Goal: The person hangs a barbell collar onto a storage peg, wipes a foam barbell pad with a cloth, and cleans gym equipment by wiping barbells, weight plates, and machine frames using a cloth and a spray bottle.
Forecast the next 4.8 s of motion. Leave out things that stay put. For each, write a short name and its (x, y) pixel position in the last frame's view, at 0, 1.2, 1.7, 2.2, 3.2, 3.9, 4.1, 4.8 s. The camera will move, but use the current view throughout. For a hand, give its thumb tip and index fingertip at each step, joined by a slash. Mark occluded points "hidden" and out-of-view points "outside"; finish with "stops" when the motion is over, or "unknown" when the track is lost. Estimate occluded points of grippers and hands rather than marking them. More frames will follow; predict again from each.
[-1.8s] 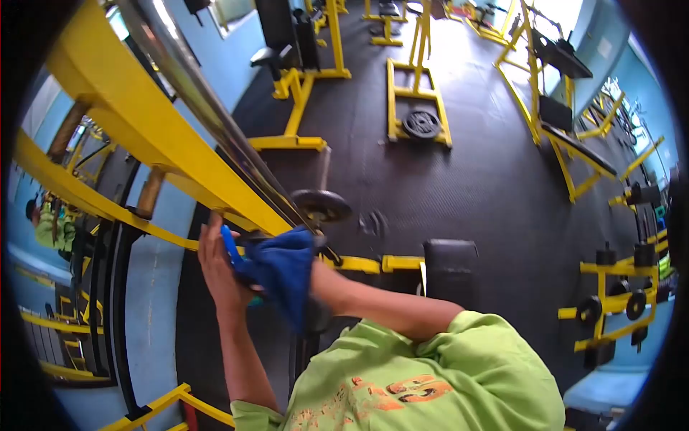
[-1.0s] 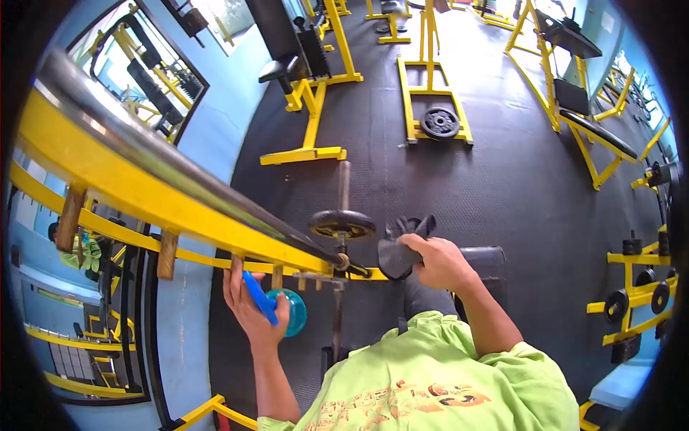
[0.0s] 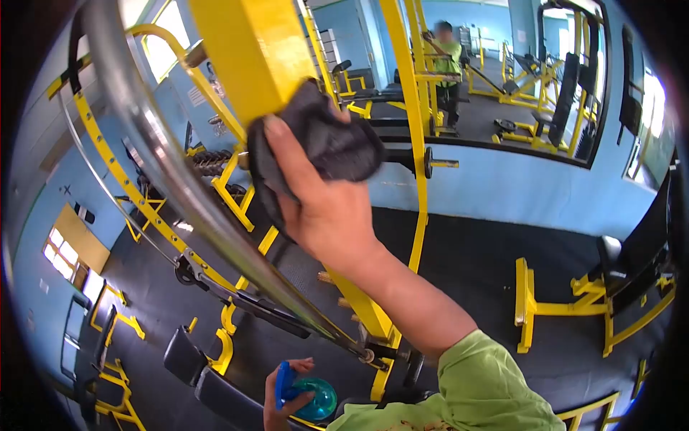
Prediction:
teal spray bottle with blue trigger: (305, 395) hidden (419, 415) outside (435, 411) (418, 416) (423, 409) (424, 396)
blue and gray cloth: (321, 145) hidden (361, 267) (395, 348) (400, 369) (407, 362) (405, 337) (406, 348)

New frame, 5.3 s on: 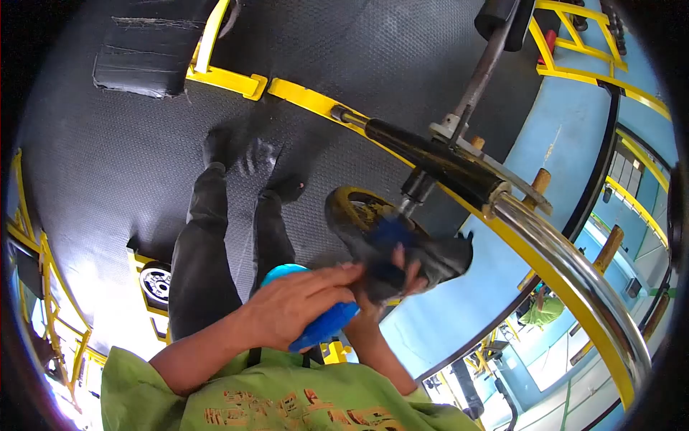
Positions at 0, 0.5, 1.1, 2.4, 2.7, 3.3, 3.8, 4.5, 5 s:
teal spray bottle with blue trigger: (305, 306) (260, 289) (289, 306) (320, 350) (320, 323) (320, 330) (323, 327) (364, 332) (362, 337)
blue and gray cloth: (409, 256) (340, 268) (365, 295) (360, 315) (371, 256) (342, 309) (389, 259) (363, 228) (325, 215)
left hand: (320, 328)/(349, 296) (271, 306)/(294, 271) (294, 322)/(327, 300) (322, 360)/(346, 340) (325, 333)/(347, 314) (314, 335)/(338, 316) (317, 330)/(344, 314) (353, 326)/(413, 298) (352, 338)/(409, 285)
right hand: (340, 277)/(363, 255) (326, 279)/(330, 270) (337, 292)/(362, 289) (361, 320)/(375, 306) (383, 260)/(380, 242) (345, 314)/(348, 304) (374, 286)/(373, 273) (384, 224)/(377, 216) (322, 215)/(329, 204)

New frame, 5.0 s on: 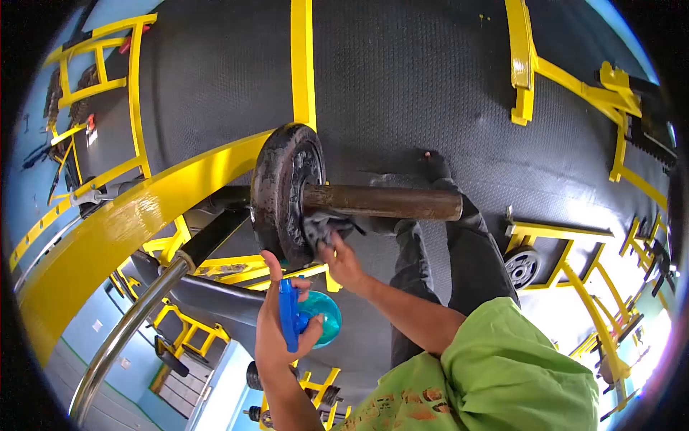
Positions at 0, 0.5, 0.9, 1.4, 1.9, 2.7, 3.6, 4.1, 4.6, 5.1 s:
teal spray bottle with blue trigger: (308, 318) (310, 318) (317, 322) (319, 341) (431, 424) (570, 412) (510, 430) (512, 384) (500, 326) (514, 318)
blue and gray cloth: (326, 230) (331, 199) (339, 235) (450, 224) (466, 408) (596, 367) (534, 408) (533, 405) (530, 332) (513, 304)
left hand: (315, 321)/(271, 257) (318, 324)/(299, 278) (321, 326)/(277, 267) (325, 341)/(288, 282) (431, 424)/(470, 403) (563, 414)/(583, 402) outside/(524, 422) (515, 385)/(524, 373) (507, 322)/(508, 313) (514, 320)/(517, 309)
right hand: (316, 246)/(317, 229) (316, 197)/(321, 177) (345, 209)/(338, 203) (434, 235)/(438, 226) (480, 420)/(443, 394) (590, 346)/(597, 339) (546, 401)/(550, 396) (548, 395)/(551, 390) (535, 327)/(536, 322) (507, 302)/(512, 297)

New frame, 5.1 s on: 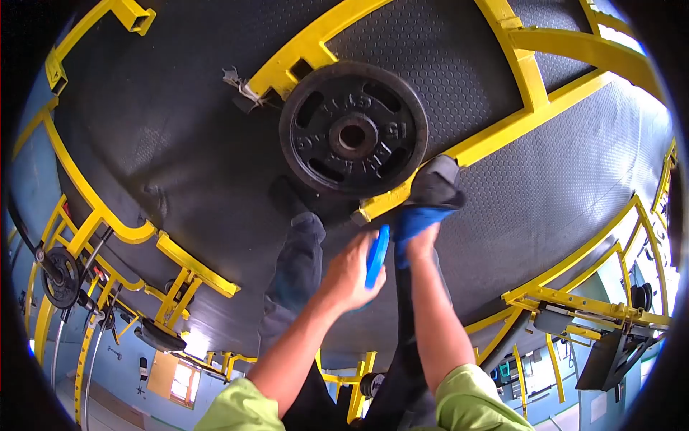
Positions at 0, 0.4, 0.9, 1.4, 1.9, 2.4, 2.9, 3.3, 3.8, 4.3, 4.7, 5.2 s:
teal spray bottle with blue trigger: (372, 262) (314, 251) (295, 245) (292, 243) (290, 241) (245, 228) (245, 303) (254, 328) (232, 291) (237, 296) (236, 291) (237, 284)
blue and gray cloth: (428, 205) (354, 148) (333, 112) (361, 158) (345, 175) (342, 166) (269, 147) (269, 146) (269, 145) (269, 144) (287, 144) (296, 110)
black 15 kg slotted weight plate: (352, 134) (346, 127) (336, 127) (350, 128) (353, 131) (350, 130) (348, 139) (285, 141) (340, 143) (340, 149) (339, 143) (342, 142)
left hand: (382, 267)/(375, 233) (321, 255)/(310, 228) (305, 250)/(291, 221) (303, 248)/(289, 218) (300, 247)/(286, 218) (255, 236)/(245, 200) (249, 310)/(225, 281) (268, 333)/(235, 319) (243, 304)/(212, 267) (249, 308)/(216, 275) (264, 306)/(243, 275) (271, 304)/(255, 266)
right hand: (401, 210)/(411, 191) (346, 139)/(375, 119) (353, 136)/(345, 109) (369, 182)/(372, 155) (339, 199)/(349, 179) (311, 177)/(316, 155) (290, 192)/(278, 168) (321, 179)/(302, 150) (304, 199)/(290, 175) (280, 179)/(268, 155) (274, 158)/(267, 139) (285, 93)/(302, 82)

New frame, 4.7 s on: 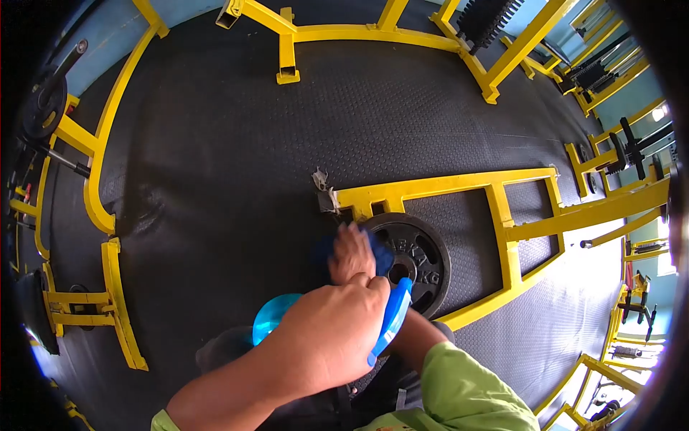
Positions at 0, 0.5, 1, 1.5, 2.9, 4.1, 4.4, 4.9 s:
teal spray bottle with blue trigger: (328, 321) (329, 316) (372, 313) (401, 326) (333, 323) (318, 314) (322, 313) (318, 321)
blue and gray cloth: (351, 253) (370, 233) (423, 247) (424, 290) (457, 248) (460, 270) (429, 220) (381, 203)
left hand: (369, 345)/(373, 295) (372, 349)/(381, 295) (385, 343)/(397, 297) (393, 351)/(408, 306) (383, 353)/(397, 308) (383, 330)/(388, 308) (381, 338)/(393, 303) (385, 339)/(394, 312)
right hand: (332, 259)/(337, 240) (375, 215)/(385, 215) (444, 247)/(445, 249) (443, 292)/(432, 298) (454, 263)/(446, 267) (452, 277)/(452, 274) (431, 229)/(434, 222) (380, 216)/(382, 212)

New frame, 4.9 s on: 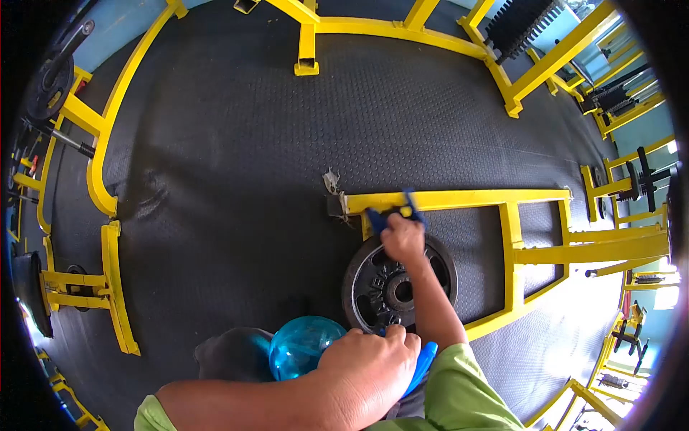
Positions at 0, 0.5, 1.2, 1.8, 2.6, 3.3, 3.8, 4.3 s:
teal spray bottle with blue trigger: (318, 351) (322, 355) outside (424, 395) (426, 387) (404, 426) (426, 376) hidden
blue and gray cloth: (393, 215) (329, 266) (516, 368) (457, 302) (462, 287) (440, 322) (458, 321) hidden
black 15 kg slotted weight plate: (401, 289) (404, 287) (430, 329) stops
left hand: (385, 376)/(398, 350) (386, 386)/(400, 356) outside/(502, 398) (453, 402)/(497, 349) (462, 389)/(492, 352) outside/(466, 413) (435, 399)/(462, 366) unknown
right hand: (391, 228)/(394, 224) (324, 305)/(327, 298) (487, 408)/(514, 356) (454, 354)/(467, 320) (481, 309)/(477, 305) (459, 364)/(462, 342) (470, 330)/(450, 311) unknown

